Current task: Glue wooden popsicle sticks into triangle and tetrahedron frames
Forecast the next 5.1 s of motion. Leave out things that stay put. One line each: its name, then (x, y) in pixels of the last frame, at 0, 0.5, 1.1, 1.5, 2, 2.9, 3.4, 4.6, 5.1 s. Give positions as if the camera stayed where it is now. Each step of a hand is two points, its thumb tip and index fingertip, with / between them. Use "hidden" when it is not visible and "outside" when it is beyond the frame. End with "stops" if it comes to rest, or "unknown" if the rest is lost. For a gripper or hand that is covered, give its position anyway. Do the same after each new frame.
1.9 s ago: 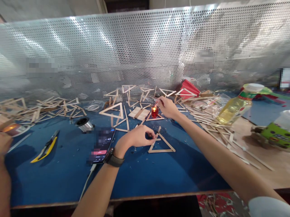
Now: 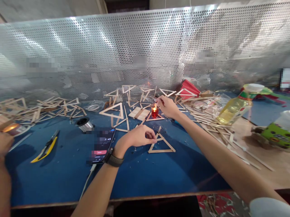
translucent glue stick: (157, 100) (158, 99) (158, 100) (156, 110) (154, 124) (156, 127) stops
right hand: (159, 100)/(156, 102) (160, 96)/(158, 99) (160, 99)/(161, 105) (156, 108)/(162, 114) (150, 120)/(157, 125) (152, 123)/(157, 126) (153, 123)/(159, 125) (155, 125)/(153, 126) (156, 126)/(154, 126)

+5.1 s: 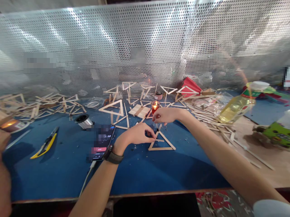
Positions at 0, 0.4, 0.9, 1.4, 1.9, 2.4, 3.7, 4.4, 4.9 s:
translucent glue stick: (157, 125) (157, 125) (157, 125) (162, 108) (172, 111) (167, 116) (164, 116) (169, 112) hidden
wooden popsicle stick: (158, 140) (158, 141) (158, 141) (158, 140) (154, 135) (154, 132) (153, 136) (154, 137) (150, 136)
left hand: (155, 140)/(157, 141) (156, 141)/(157, 140) (156, 141)/(157, 140) (155, 141)/(156, 141) (156, 138)/(155, 139) (154, 135)/(151, 134) (155, 138)/(152, 138) (155, 143)/(149, 144) (157, 143)/(153, 146)
right hand: (156, 124)/(154, 124) (157, 123)/(154, 123) (160, 121)/(155, 122) (163, 108)/(164, 110) (176, 113)/(174, 112) (172, 116)/(167, 118) (165, 117)/(163, 118) (173, 113)/(168, 112) (187, 104)/(181, 107)

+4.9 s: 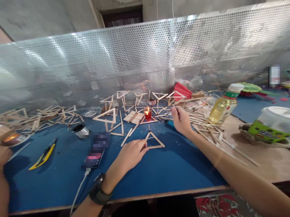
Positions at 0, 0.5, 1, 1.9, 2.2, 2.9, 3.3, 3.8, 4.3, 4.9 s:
popsicle stick tetrahedron frame: (107, 119) (107, 119) (114, 127) (116, 125) (113, 120) (114, 123) (113, 122) (112, 123) (111, 122) (108, 119)
left hand: (148, 147)/(145, 151) (134, 126)/(133, 130) (137, 121)/(140, 124) (115, 117)/(117, 116) (109, 114)/(111, 112) (109, 114)/(111, 112) (111, 114)/(113, 113) (111, 115)/(112, 113) (109, 114)/(111, 112) (107, 112)/(109, 111)
right hand: (173, 108)/(170, 111) (170, 111)/(168, 114) (169, 113)/(168, 115) (168, 114)/(167, 116) (168, 114)/(167, 117) (168, 114)/(167, 116) (173, 110)/(167, 112) (117, 138)/(115, 130) (122, 135)/(121, 127) (121, 131)/(121, 123)

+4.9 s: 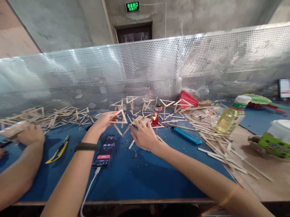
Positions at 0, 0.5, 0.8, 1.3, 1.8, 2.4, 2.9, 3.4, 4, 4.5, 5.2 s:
wooden popsicle stick: hidden hidden hidden hidden hidden (137, 139) (139, 136) (142, 138) (141, 139) (140, 138) (133, 147)
left hand: (119, 114)/(120, 114) (116, 113)/(118, 111) (117, 112)/(119, 111) (121, 112)/(119, 115) (114, 107)/(113, 105) (131, 153)/(134, 146) (135, 136)/(138, 139) (145, 135)/(139, 142) (143, 138)/(139, 141) (142, 136)/(138, 139) (135, 142)/(130, 145)
right hand: (132, 133)/(131, 126) (126, 132)/(127, 131) (125, 136)/(125, 133) (128, 138)/(130, 138) (128, 135)/(132, 136) (138, 135)/(140, 136) (142, 137)/(142, 137) (144, 140)/(144, 140) (154, 136)/(150, 136) (180, 134)/(174, 132) (166, 134)/(164, 135)

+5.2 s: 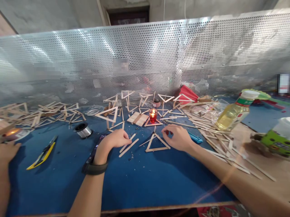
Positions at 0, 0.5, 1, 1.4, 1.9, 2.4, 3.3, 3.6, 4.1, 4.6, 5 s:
popsicle stick triangle frame: (157, 144) (157, 144) (157, 144) (157, 144) (157, 145) (165, 147) (168, 147) (164, 143) (164, 139) (163, 139) (161, 137)
wooden popsicle stick: (145, 143) (145, 143) (145, 143) (145, 143) (145, 143) (145, 143) (157, 141) (156, 131) (157, 135) (157, 135) (155, 137)
left hand: (131, 143)/(126, 146) (144, 132)/(151, 130) (148, 135)/(153, 136) (146, 135)/(136, 138) (130, 135)/(135, 137) (134, 132)/(140, 130) (157, 139)/(154, 143) (158, 132)/(155, 138) (157, 134)/(158, 137) stops
right hand: (164, 133)/(162, 134) (161, 137)/(160, 137) (160, 138)/(155, 137) (159, 138)/(156, 138) (161, 150)/(164, 148) (173, 153)/(176, 152) (174, 153)/(177, 152) (169, 148)/(171, 147) (167, 144)/(170, 143) (163, 136)/(162, 132) (161, 138)/(159, 135)

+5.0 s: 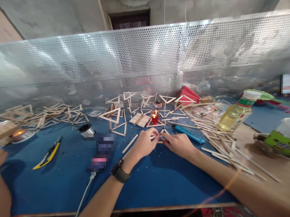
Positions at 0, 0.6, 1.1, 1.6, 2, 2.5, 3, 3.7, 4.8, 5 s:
lit red glass candle: (155, 118) (155, 118) (155, 118) (155, 118) (155, 118) (155, 118) (155, 118) (155, 118) (153, 115) (148, 113)
popsicle stick triangle frame: (155, 124) (155, 124) (156, 123) (157, 119) (156, 115) (157, 113) (157, 114) (157, 115) (156, 122) (156, 122)
left hand: (160, 136)/(160, 136) (146, 123)/(144, 130) (151, 124)/(151, 126) (151, 120)/(150, 121) (151, 116)/(150, 118) (152, 115)/(151, 118) (152, 115)/(150, 118) (151, 117)/(147, 116) (157, 118)/(154, 115) (152, 114)/(149, 112)

